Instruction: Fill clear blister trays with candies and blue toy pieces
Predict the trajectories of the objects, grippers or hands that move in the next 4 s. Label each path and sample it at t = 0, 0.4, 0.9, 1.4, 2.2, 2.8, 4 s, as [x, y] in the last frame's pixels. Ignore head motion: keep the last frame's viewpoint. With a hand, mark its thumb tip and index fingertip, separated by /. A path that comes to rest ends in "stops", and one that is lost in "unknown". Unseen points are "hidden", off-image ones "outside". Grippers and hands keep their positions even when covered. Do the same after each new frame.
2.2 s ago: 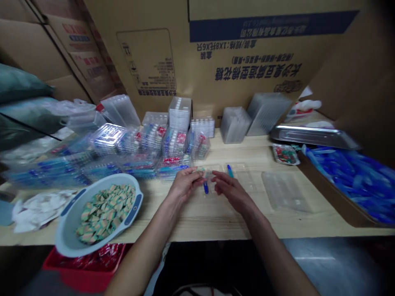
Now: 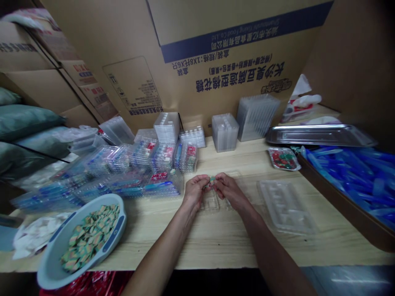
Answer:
small green and tan candy: [212, 179] [212, 180] [210, 180] [212, 182] [204, 179] [209, 195] [212, 204]
left hand: [212, 177]/[207, 178] [214, 179]/[212, 178] [212, 179]/[207, 177] [214, 183]/[212, 180] [202, 181]/[203, 175] [210, 195]/[211, 190] [211, 199]/[214, 194]
right hand: [212, 180]/[215, 182] [211, 180]/[215, 181] [218, 179]/[212, 174] [212, 185]/[210, 166] [215, 183]/[205, 176] [225, 175]/[219, 170] [223, 178]/[218, 176]

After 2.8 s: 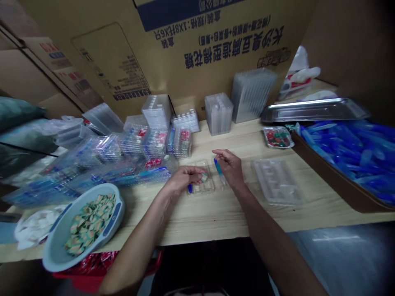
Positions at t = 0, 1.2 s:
small green and tan candy: [204, 178] [206, 186]

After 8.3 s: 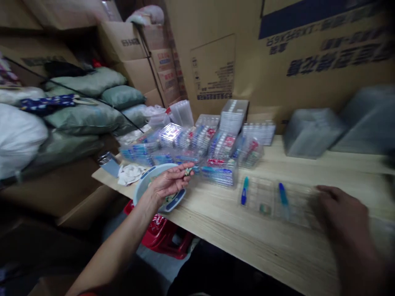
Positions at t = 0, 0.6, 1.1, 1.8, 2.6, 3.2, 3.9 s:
small green and tan candy: [188, 171] [298, 168] [335, 199] [341, 217] [351, 225] [342, 220] [347, 228]
left hand: [186, 176]/[192, 166] [287, 171]/[293, 164] [319, 204]/[327, 205] [316, 211]/[326, 219] [332, 223]/[328, 219] [319, 216]/[319, 214] [321, 220]/[332, 227]

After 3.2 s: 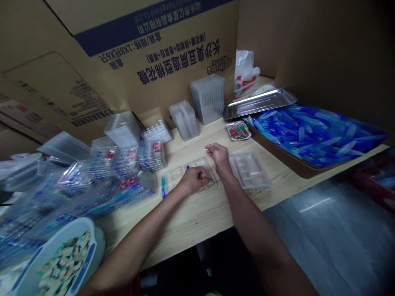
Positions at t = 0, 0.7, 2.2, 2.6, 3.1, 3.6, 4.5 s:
left hand: [206, 180]/[206, 179] [208, 183]/[214, 182] [207, 181]/[213, 182] [206, 177]/[210, 178] [209, 177]/[210, 177] [212, 181]/[216, 181] [208, 179]/[212, 179]

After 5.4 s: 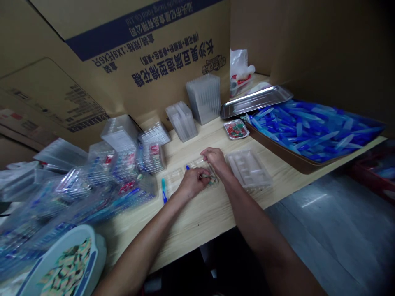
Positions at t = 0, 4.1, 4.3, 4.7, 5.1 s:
red candy packet: hidden outside outside [155, 226] [170, 176]
red candy packet: hidden hidden outside [153, 213] [199, 168]
left hand: [208, 180]/[211, 179] outside outside [154, 225]/[163, 224] [167, 179]/[172, 173]

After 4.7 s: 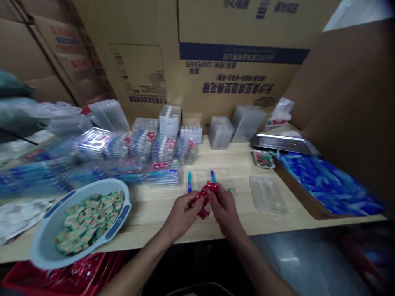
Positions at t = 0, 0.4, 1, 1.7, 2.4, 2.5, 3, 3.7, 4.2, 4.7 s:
clear blister tray with blue toy piece: [197, 180] [197, 180] [197, 180] [197, 180] [197, 180] [197, 180] [197, 180] [205, 189] [206, 189] [201, 187]
clear blister tray with blue toy piece: [222, 181] [222, 181] [222, 181] [222, 181] [229, 183] [235, 182] [228, 181] [207, 186] [206, 187] [201, 183]
red candy packet: [201, 201] [204, 170] [202, 175] [210, 179] [208, 181] [208, 181] [208, 181] hidden hidden hidden
red candy packet: [210, 190] [228, 175] [227, 174] [234, 176] [231, 177] [237, 176] [230, 176] [208, 180] [208, 182] [201, 174]
left hand: [207, 200]/[207, 203] [201, 171]/[206, 168] [211, 190]/[209, 178] [213, 192]/[212, 176] [191, 200]/[197, 191] [191, 200]/[197, 191] [190, 202]/[194, 190] [191, 201]/[193, 189] [193, 193]/[191, 185] [193, 194]/[185, 186]
right hand: [209, 190]/[206, 191] [235, 173]/[233, 167] [223, 184]/[222, 176] [241, 181]/[243, 171] [223, 184]/[229, 174] [227, 183]/[233, 173] [216, 183]/[225, 171] [194, 191]/[202, 176] [212, 191]/[218, 180] [213, 185]/[213, 172]

